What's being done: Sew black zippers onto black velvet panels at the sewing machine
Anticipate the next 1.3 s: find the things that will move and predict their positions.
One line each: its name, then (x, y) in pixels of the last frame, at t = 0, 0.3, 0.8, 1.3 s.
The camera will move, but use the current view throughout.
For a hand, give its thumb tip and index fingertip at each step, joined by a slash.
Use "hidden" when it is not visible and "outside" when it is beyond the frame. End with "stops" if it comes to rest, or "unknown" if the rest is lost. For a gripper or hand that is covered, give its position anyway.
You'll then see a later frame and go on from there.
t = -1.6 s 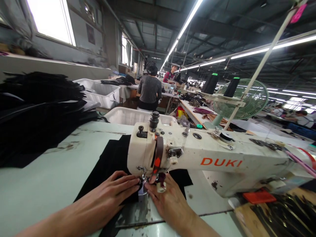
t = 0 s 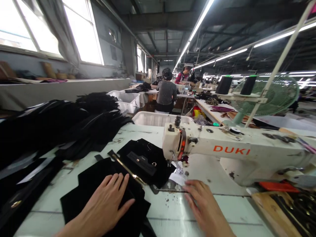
black velvet panel pair joined by a zipper: (123, 176) (116, 208) (113, 213) (115, 221)
left hand: (134, 193)/(131, 176) (122, 217)/(123, 188) (115, 224)/(122, 196) (117, 232)/(124, 201)
right hand: (187, 191)/(182, 188) (162, 228)/(155, 230) (131, 226)/(129, 213) (132, 223)/outside

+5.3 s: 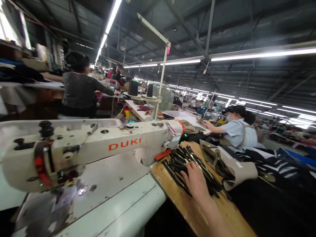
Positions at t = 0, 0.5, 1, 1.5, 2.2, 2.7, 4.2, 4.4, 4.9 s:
black zipper with gold teeth: (187, 172) (141, 204) outside outside outside outside (55, 235) stops
right hand: (181, 174)/(180, 173) (143, 196)/(142, 202) (67, 236)/outside (60, 234)/(43, 233) outside/(48, 236) (58, 236)/(46, 235) (53, 227)/(52, 213) (49, 229)/(51, 213) (51, 221)/(53, 207)

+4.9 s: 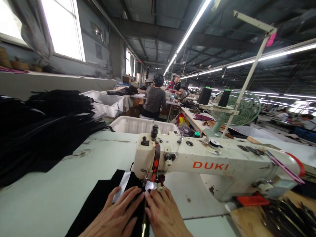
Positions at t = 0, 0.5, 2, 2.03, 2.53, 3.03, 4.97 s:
black zipper with gold teeth: (145, 219) (146, 222) (166, 221) (161, 235) (174, 222) outside (147, 206)
black velvet panel with leather trim and white label: (112, 209) (113, 211) (104, 231) (103, 231) outside outside hidden
left hand: (132, 213)/(146, 195) (132, 212)/(147, 195) outside/(129, 220) outside/(129, 223) outside outside unknown
right hand: (143, 203)/(145, 191) (149, 203)/(146, 190) (176, 230)/(171, 235) outside (189, 228)/(180, 232) outside (157, 195)/(154, 194)

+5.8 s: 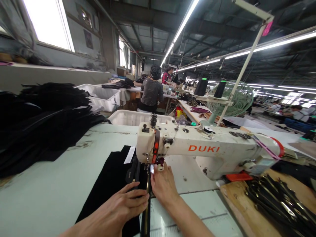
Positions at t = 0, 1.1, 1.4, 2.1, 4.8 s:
black zipper with gold teeth: (148, 192) (147, 177) (147, 173) (147, 167) (149, 193)
black velvet panel with leather trim and white label: (119, 188) (122, 171) (123, 167) (123, 159) (178, 198)
left hand: (141, 235)/(156, 207) (139, 217)/(153, 181) (134, 215)/(149, 181) (139, 204)/(149, 173) (123, 206)/(131, 202)
right hand: (155, 170)/(151, 167) (158, 183)/(147, 175) (155, 186)/(146, 181) (157, 183)/(147, 174) (120, 228)/(126, 219)

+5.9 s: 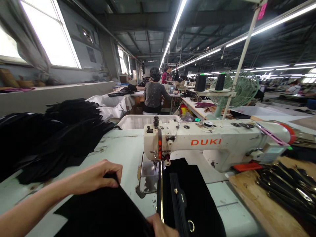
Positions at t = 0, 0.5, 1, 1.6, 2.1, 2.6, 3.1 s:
black zipper with gold teeth: (161, 201) (162, 195) (162, 190) (158, 185) (159, 185) (158, 184) (157, 183)
black velvet panel with leather trim and white label: (190, 201) (190, 201) (184, 190) (179, 182) (178, 181) (178, 179) (177, 177)
plain black velvet panel: (104, 214) (134, 199) (131, 197) (131, 190) (133, 187) stops
left hand: (120, 184)/(118, 187) (148, 178)/(158, 176) (150, 199)/(154, 181) (148, 195)/(157, 179) (147, 192)/(158, 175) stops

